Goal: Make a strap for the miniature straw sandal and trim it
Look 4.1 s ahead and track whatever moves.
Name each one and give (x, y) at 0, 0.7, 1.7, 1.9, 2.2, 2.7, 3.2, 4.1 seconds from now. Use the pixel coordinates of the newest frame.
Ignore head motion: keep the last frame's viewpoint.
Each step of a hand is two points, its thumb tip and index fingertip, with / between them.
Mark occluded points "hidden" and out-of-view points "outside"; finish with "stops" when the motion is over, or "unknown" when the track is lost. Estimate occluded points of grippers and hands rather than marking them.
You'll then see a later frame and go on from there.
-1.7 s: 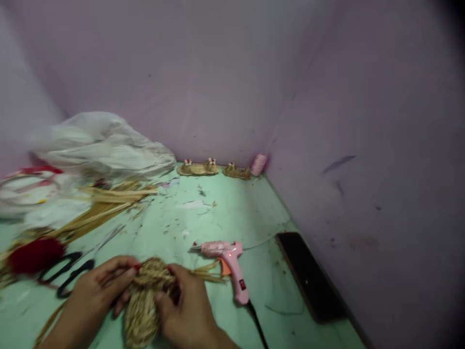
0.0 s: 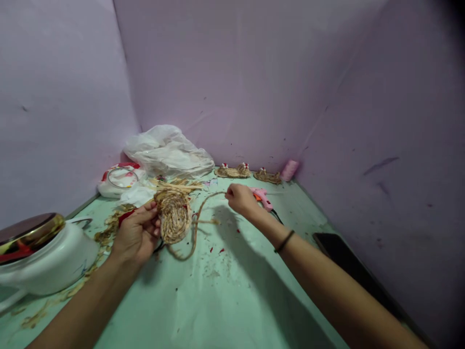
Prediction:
miniature straw sandal: (174, 217) (231, 264) (221, 265) (226, 265) (229, 265) (233, 262) stops
long braided straw cord: (198, 215) (198, 205) stops
left hand: (159, 212)/(157, 204) (216, 243)/(214, 242) (218, 247)/(222, 246) (223, 251)/(228, 246) (226, 250)/(229, 243) (237, 240)/(239, 232) (234, 243)/(236, 236) (231, 246)/(238, 245)
right hand: (230, 200)/(226, 201) (241, 242)/(239, 239) (225, 260)/(226, 255) (230, 258)/(229, 260) (246, 242)/(241, 246) (241, 236)/(241, 236) stops

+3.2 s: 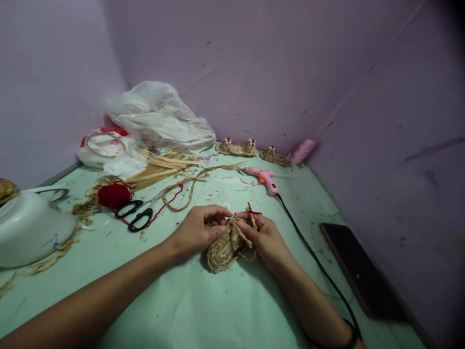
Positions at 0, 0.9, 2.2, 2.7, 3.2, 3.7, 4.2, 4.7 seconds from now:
miniature straw sandal: (225, 248) (225, 252) (223, 228) (227, 241) (224, 246) (222, 248) (225, 252) (225, 253)
left hand: (228, 229)/(231, 220) (224, 232)/(232, 231) (220, 219)/(212, 211) (224, 229)/(220, 222) (227, 220)/(222, 220) (218, 222)/(221, 225) (225, 227)/(225, 231) (224, 227)/(224, 233)
right hand: (235, 223)/(235, 220) (234, 222)/(235, 220) (248, 213)/(246, 211) (246, 212)/(238, 223) (233, 218)/(231, 222) (230, 220)/(229, 221) (232, 225)/(232, 212) (230, 227)/(230, 225)

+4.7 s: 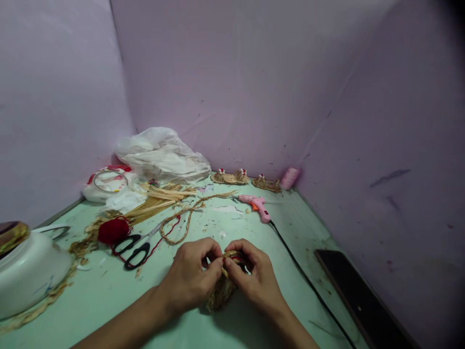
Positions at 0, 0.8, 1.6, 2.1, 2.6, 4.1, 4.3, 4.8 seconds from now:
left hand: (220, 259)/(220, 265) (217, 263)/(222, 273) (215, 255)/(219, 261) (215, 252)/(219, 260) (222, 251)/(218, 259) (221, 265)/(221, 268) (223, 266)/(229, 256) (226, 256)/(219, 270)
right hand: (226, 259)/(226, 257) (226, 262)/(226, 263) (224, 262)/(218, 251) (224, 263)/(221, 256) (224, 263)/(223, 258) (233, 265)/(226, 261) (235, 263)/(229, 260) (232, 270)/(231, 275)

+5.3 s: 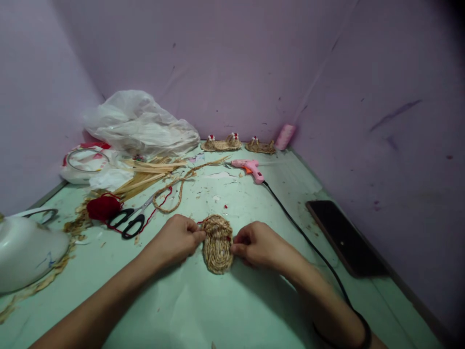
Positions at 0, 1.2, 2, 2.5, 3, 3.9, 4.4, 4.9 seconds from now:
miniature straw sandal: (217, 244) (212, 221) (213, 226) (214, 229) (214, 229) (228, 238) (228, 242) (227, 242)
left hand: (205, 236)/(197, 246) (217, 227)/(217, 223) (227, 236)/(221, 221) (227, 237)/(221, 222) (229, 236)/(221, 221) (220, 236)/(213, 249) (211, 233)/(210, 229) (211, 234)/(211, 232)
right hand: (235, 249)/(240, 256) (224, 222)/(227, 227) (232, 218)/(232, 210) (229, 216)/(226, 218) (227, 218)/(223, 222) (224, 223)/(219, 221) (223, 225)/(217, 220) (218, 226)/(215, 221)

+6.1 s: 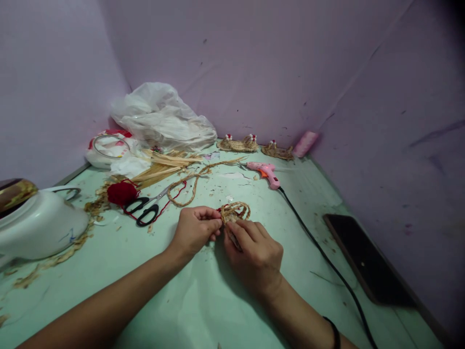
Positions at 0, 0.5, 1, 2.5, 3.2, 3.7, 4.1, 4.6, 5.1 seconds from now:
miniature straw sandal: (233, 223) (234, 225) (235, 225) (231, 230) (232, 231) (232, 229) (229, 229) (229, 230) (227, 233)
left hand: (225, 223)/(222, 220) (222, 229)/(222, 230) (223, 228)/(222, 225) (223, 231)/(219, 219) (223, 212)/(221, 217) (226, 210)/(226, 210) (220, 217)/(215, 214) (222, 222)/(219, 210) (227, 215)/(230, 210)
right hand: (231, 229)/(227, 225) (232, 230)/(228, 229) (228, 233)/(226, 225) (256, 213)/(257, 205) (242, 221)/(236, 216) (239, 209)/(235, 205) (244, 210)/(241, 213) (242, 211)/(237, 211) (241, 212)/(235, 214)

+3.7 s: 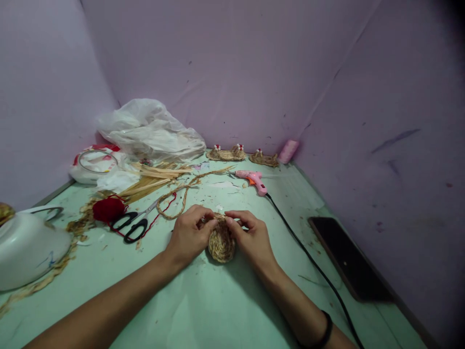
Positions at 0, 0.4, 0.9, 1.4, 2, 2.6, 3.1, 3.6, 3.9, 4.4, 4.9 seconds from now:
miniature straw sandal: (222, 239) (219, 239) (219, 241) (217, 244) (214, 234) (215, 240) (210, 245) (209, 245) (209, 244) (214, 245) (214, 245)
left hand: (215, 220)/(216, 221) (210, 229)/(205, 225) (212, 233)/(209, 221) (215, 226)/(219, 221) (211, 231)/(197, 247) (191, 231)/(192, 229) (196, 242)/(205, 230) (195, 241)/(204, 237) (194, 244)/(201, 243) (205, 244)/(202, 242) (205, 236)/(206, 238)
right hand: (228, 219)/(224, 215) (233, 220)/(231, 222) (230, 221)/(227, 221) (230, 222)/(225, 224) (223, 240)/(228, 222) (229, 234)/(230, 215) (228, 241)/(215, 234) (227, 238)/(215, 235) (221, 249)/(216, 237) (225, 228)/(219, 235) (230, 226)/(221, 227)

